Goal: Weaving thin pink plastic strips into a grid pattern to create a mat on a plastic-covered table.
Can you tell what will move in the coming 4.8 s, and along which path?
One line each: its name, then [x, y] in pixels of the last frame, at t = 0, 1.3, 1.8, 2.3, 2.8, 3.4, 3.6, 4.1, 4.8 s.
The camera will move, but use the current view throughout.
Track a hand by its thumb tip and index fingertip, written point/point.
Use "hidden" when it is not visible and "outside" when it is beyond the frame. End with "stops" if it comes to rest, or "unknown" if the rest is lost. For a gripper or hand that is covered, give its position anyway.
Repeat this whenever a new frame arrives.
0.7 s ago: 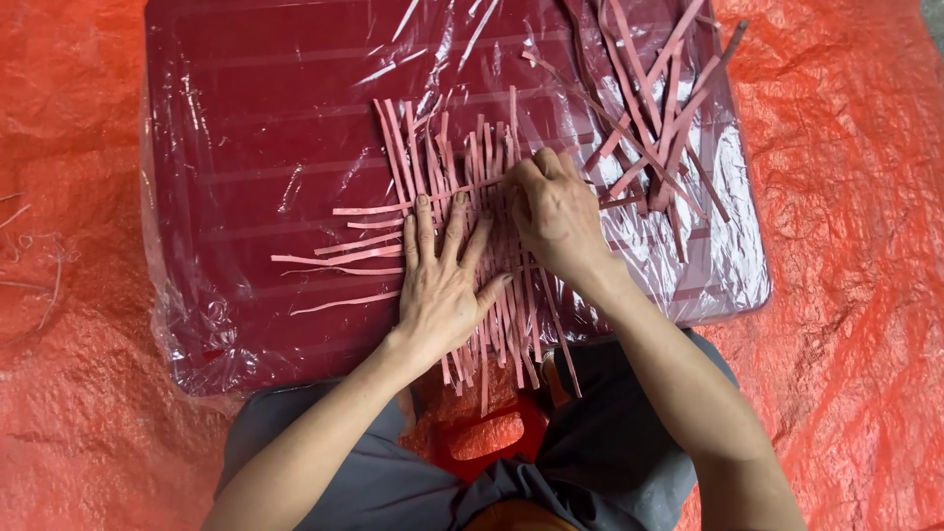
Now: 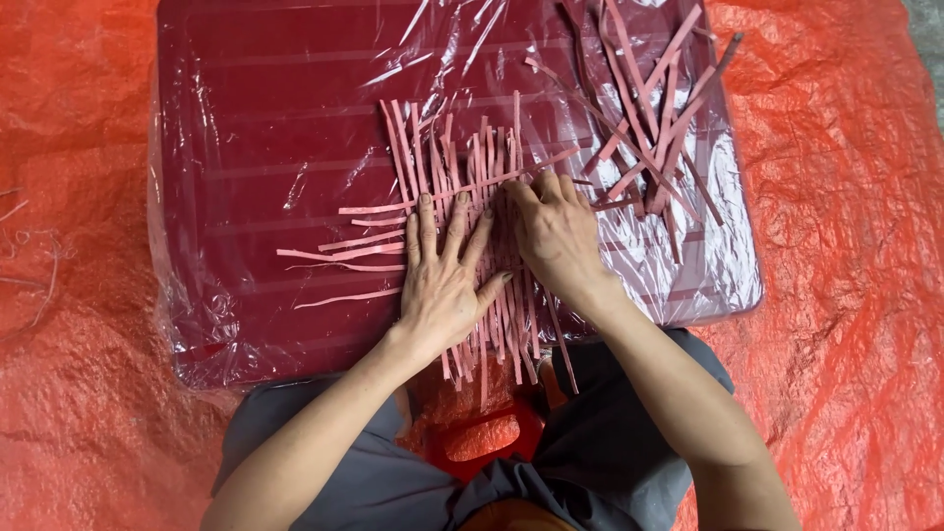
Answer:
right hand: [525, 215]/[510, 191] [509, 184]/[502, 174] [503, 186]/[500, 155] [511, 181]/[516, 168] [508, 178]/[510, 160] [493, 167]/[500, 150] [496, 158]/[501, 151] [499, 183]/[488, 134] [525, 172]/[504, 124]

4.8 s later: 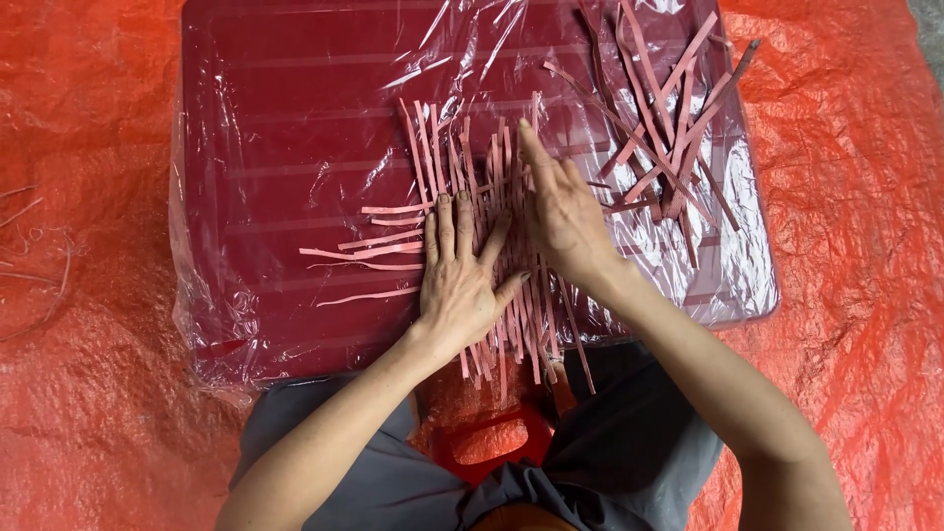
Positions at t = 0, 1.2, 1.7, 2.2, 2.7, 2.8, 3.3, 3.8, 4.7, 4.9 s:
long pink plastic strip: [561, 280] [561, 280] [561, 280] [561, 280] [560, 238] stops
right hand: [546, 172]/[529, 123] [534, 169]/[535, 161] [538, 167]/[541, 163] [527, 146]/[525, 140] [532, 129]/[546, 158] [529, 131]/[547, 160] [536, 150]/[544, 156] [551, 193]/[559, 191] [539, 176]/[547, 173] [537, 169]/[546, 168]

